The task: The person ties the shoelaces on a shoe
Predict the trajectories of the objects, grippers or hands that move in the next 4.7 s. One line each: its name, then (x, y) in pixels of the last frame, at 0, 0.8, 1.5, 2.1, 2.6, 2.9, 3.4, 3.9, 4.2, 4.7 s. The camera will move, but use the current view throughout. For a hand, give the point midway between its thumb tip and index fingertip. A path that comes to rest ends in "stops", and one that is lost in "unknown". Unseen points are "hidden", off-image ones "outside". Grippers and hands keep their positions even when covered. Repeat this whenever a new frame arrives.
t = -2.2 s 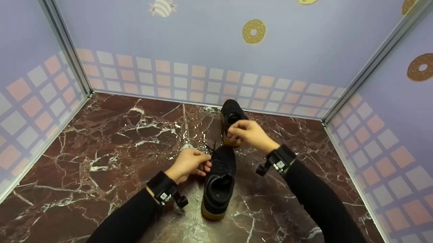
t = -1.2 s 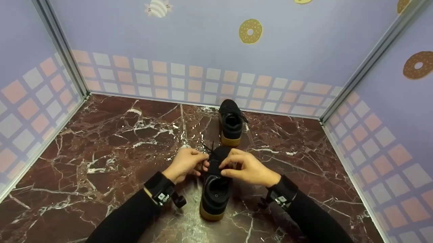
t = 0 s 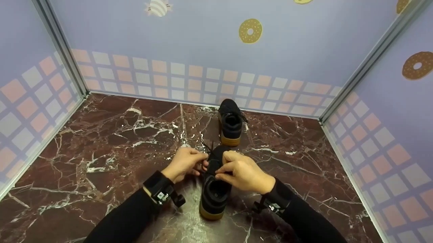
left hand: (206, 155) (206, 155) (206, 155) (202, 152) (204, 145) (206, 145) (204, 150) (191, 155) (188, 164) (191, 170)
right hand: (214, 172) (216, 168) (220, 170) (217, 167) (217, 167) (217, 167) (217, 167) (219, 166) (219, 165) (220, 163)

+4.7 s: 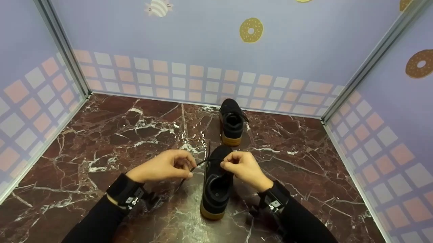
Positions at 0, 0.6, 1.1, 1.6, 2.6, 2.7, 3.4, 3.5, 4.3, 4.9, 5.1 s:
left hand: (191, 170) (195, 171) (197, 162) (205, 164) (220, 180) (219, 177) (205, 159) (205, 159) (206, 160) (210, 158) (211, 158)

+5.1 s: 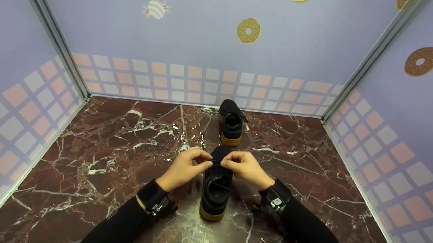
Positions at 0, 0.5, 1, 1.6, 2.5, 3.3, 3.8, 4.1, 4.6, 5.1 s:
black shoelace: (216, 168) (217, 169) (218, 170) (218, 171) (218, 173) (220, 173) stops
left hand: (210, 159) (212, 160) (214, 161) (214, 162) (213, 160) (210, 162) (210, 163) (207, 164) (204, 172) (204, 176)
right hand: (220, 161) (220, 162) (219, 162) (219, 163) (222, 182) (223, 184) (230, 184) (234, 185) (237, 180) (236, 174)

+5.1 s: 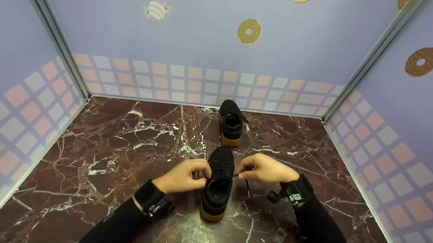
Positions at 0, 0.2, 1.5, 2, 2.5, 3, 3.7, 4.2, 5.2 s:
left hand: (204, 177) (205, 178) (208, 180) (208, 180) (212, 171) (215, 172) stops
right hand: (236, 174) (234, 172) (238, 167) (232, 167) (230, 161) (225, 160) (223, 163) stops

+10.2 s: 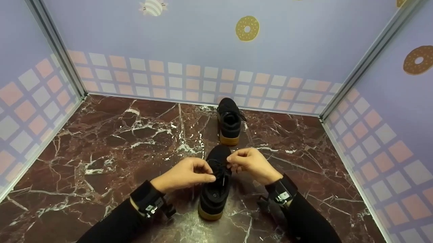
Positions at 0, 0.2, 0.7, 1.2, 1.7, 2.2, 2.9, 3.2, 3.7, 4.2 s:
left hand: (211, 175) (211, 172) (209, 166) (209, 167) (208, 165) (209, 158) (217, 158) stops
right hand: (225, 158) (227, 158) (231, 159) (230, 157) (223, 153) (226, 152) (229, 152) (228, 154) (221, 169) (216, 176)

